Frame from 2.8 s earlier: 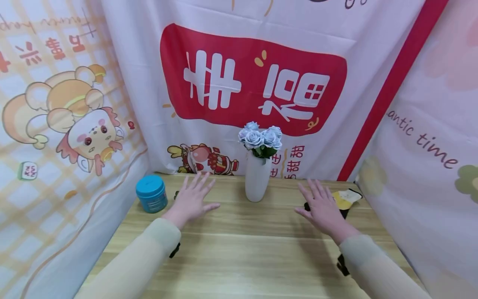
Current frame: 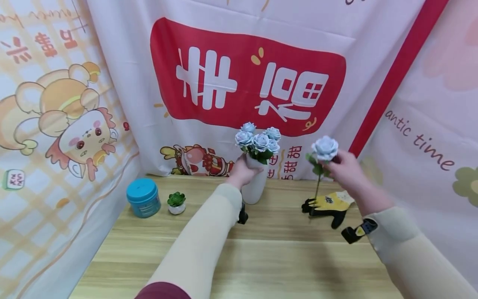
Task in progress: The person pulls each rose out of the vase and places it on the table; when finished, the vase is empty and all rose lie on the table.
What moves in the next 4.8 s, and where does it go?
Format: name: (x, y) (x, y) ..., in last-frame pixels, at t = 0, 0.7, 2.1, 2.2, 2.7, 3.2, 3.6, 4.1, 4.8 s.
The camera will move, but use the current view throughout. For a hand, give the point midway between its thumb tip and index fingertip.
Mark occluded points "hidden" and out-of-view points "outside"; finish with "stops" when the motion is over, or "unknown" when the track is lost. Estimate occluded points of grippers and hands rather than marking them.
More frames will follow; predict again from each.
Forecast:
pale blue rose: (325, 149) (303, 208) hidden hidden hidden (289, 217) stops
pale blue rose: (261, 142) (261, 142) (261, 142) (260, 138) (253, 145) (259, 136) (275, 105) (323, 129) (320, 218)
right hand: (314, 156) (300, 220) (254, 156) (253, 154) (249, 150) (253, 143) (265, 111) (309, 145) (323, 229)

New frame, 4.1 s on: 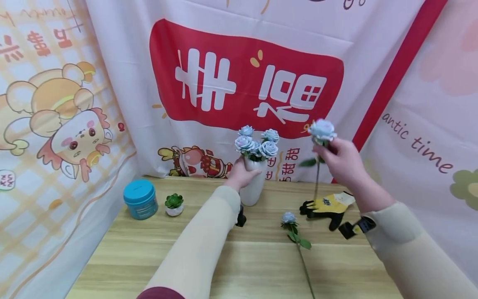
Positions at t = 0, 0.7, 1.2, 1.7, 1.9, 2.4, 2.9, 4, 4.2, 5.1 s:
pale blue rose: (322, 131) (319, 220) stops
pale blue rose: (269, 149) (269, 149) (269, 149) (269, 149) (269, 149) (261, 153) (258, 151) (284, 118) (299, 119) (271, 206)
right hand: (307, 147) (320, 231) (320, 228) (296, 172) (279, 163) (256, 160) (254, 158) (276, 122) (288, 124) (268, 216)

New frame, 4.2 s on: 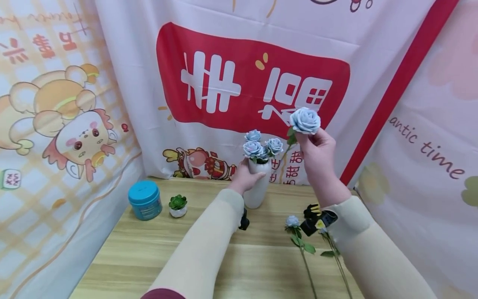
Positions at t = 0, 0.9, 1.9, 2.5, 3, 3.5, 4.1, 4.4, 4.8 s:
pale blue rose: (305, 121) (275, 210) (268, 218) stops
pale blue rose: (252, 149) (252, 149) (252, 149) (252, 149) (253, 150) (254, 146) (249, 132) (246, 115) (215, 105)
left hand: (254, 162) (254, 163) (254, 162) (251, 164) (251, 159) (251, 157) (250, 143) (247, 126) (224, 118)
right hand: (293, 126) (272, 219) (270, 177) (258, 163) stops

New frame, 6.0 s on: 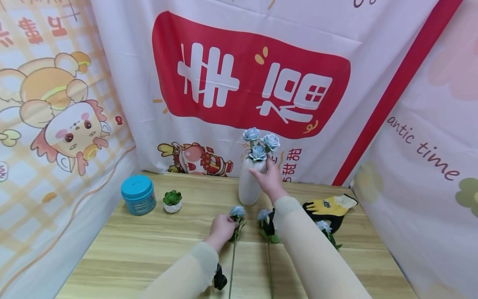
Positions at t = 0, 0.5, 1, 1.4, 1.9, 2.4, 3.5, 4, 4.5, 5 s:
pale blue rose: (251, 135) (251, 135) (251, 135) (258, 139) (257, 110) (216, 95) (209, 204) (211, 209) stops
left hand: (233, 225) (227, 193) (248, 145) (253, 144) (252, 115) (217, 103) (206, 214) (207, 219) (208, 220) (207, 203)

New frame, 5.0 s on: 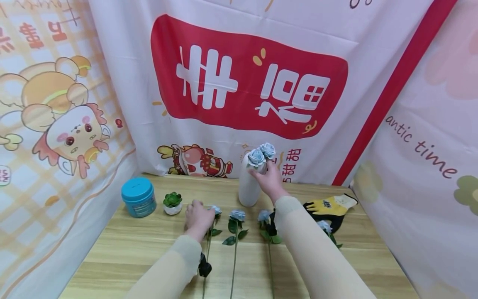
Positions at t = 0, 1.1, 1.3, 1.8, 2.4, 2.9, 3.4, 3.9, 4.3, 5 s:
pale blue rose: (256, 157) (264, 152) (263, 152) (259, 127) (206, 108) (183, 186) (192, 209) (195, 210) hidden hidden
left hand: (207, 204) (256, 158) (256, 156) (255, 133) (207, 120) (181, 195) (185, 220) (187, 216) (209, 187) (259, 155)

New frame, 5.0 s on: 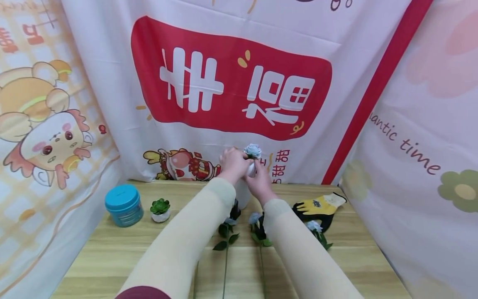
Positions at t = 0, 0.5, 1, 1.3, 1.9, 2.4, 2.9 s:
pale blue rose: (253, 150) (258, 154) (248, 136) (238, 110) (141, 101) (123, 194) hidden
left hand: (247, 158) (248, 158) (243, 140) (236, 117) (148, 114) (124, 204) unknown

